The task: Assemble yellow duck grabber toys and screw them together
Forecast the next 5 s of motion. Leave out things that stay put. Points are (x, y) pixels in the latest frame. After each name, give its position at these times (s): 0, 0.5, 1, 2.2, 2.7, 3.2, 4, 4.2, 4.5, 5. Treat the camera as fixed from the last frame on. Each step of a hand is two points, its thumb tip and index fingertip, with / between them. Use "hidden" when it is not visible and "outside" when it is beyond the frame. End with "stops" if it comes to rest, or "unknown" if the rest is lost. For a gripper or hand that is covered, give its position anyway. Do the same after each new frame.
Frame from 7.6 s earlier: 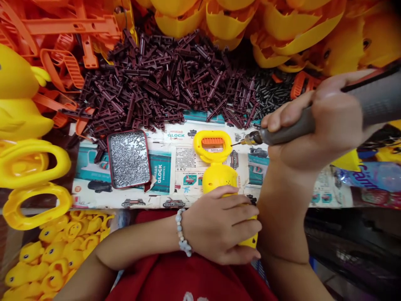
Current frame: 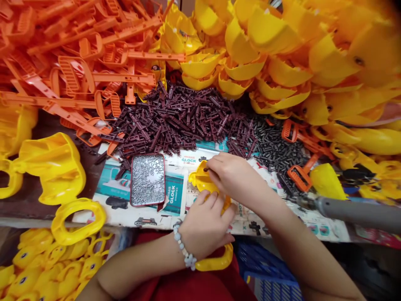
yellow duck shell half with loop handle: (207, 186) (208, 192) (208, 194) (216, 230) (212, 197) (212, 210) (215, 222) (216, 223) (217, 222) (224, 224)
orange grabber lever: hidden hidden hidden (37, 25) (313, 261) (327, 239) (232, 229) (231, 234) (224, 227) (230, 238)
dark maroon plastic link: (206, 170) (205, 178) (205, 178) (205, 178) (205, 178) (205, 178) (212, 179) (213, 179) (208, 180) hidden
left hand: (233, 240)/(234, 204) (229, 248)/(228, 212) (227, 247)/(228, 212) outside (242, 255)/(248, 231) (218, 216)/(226, 214) (204, 190)/(215, 177) (203, 192)/(213, 180) (214, 187)/(215, 174) (220, 188)/(222, 179)
right hand: (214, 172)/(213, 173) (192, 146)/(192, 147) (223, 179)/(220, 180) (249, 180)/(241, 176) (274, 265)/(303, 253) (265, 261)/(278, 231) (240, 246)/(233, 220) (236, 245)/(228, 219) (230, 241)/(220, 220) (257, 192)/(252, 189)

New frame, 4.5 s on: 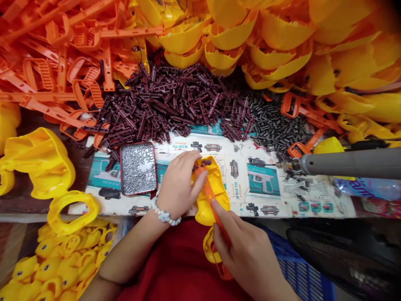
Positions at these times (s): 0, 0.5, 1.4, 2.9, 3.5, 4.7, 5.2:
yellow duck shell half with loop handle: (209, 205) (217, 206) (220, 209) (221, 211) (211, 195) (204, 181) (231, 151)
orange grabber lever: (214, 209) (222, 219) (224, 222) (234, 239) (234, 245) (192, 183) (174, 202)
dark maroon plastic link: (198, 164) hidden hidden hidden hidden (242, 159) hidden
dark maroon plastic link: (206, 162) (216, 163) (214, 165) (218, 172) (215, 174) (253, 177) hidden
left hand: (204, 170)/(204, 157) (211, 171)/(213, 162) (211, 174)/(212, 168) (204, 184)/(206, 170) (207, 188)/(205, 176) (166, 194)/(164, 178) (171, 189)/(170, 183)
right hand: (221, 222)/(212, 203) (250, 172)/(245, 170) (253, 138)/(254, 137) (218, 189)/(214, 188) (216, 183)/(212, 181) unknown

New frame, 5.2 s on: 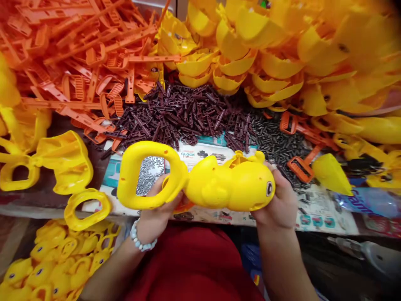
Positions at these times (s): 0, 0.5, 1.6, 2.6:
yellow duck shell half with loop handle: (235, 161) (223, 161) (233, 180) (226, 164)
yellow duck shell half with loop handle: (210, 182) (242, 189) (242, 202) (245, 175)
orange grabber lever: (183, 204) (179, 184) hidden (237, 164)
left hand: (180, 191)/(180, 186) (165, 189)/(173, 173) (196, 218)/(216, 201) (191, 209)/(182, 199)
right hand: (270, 168)/(248, 170) (282, 174)/(272, 174) (259, 182)/(272, 169) (271, 208)/(268, 197)

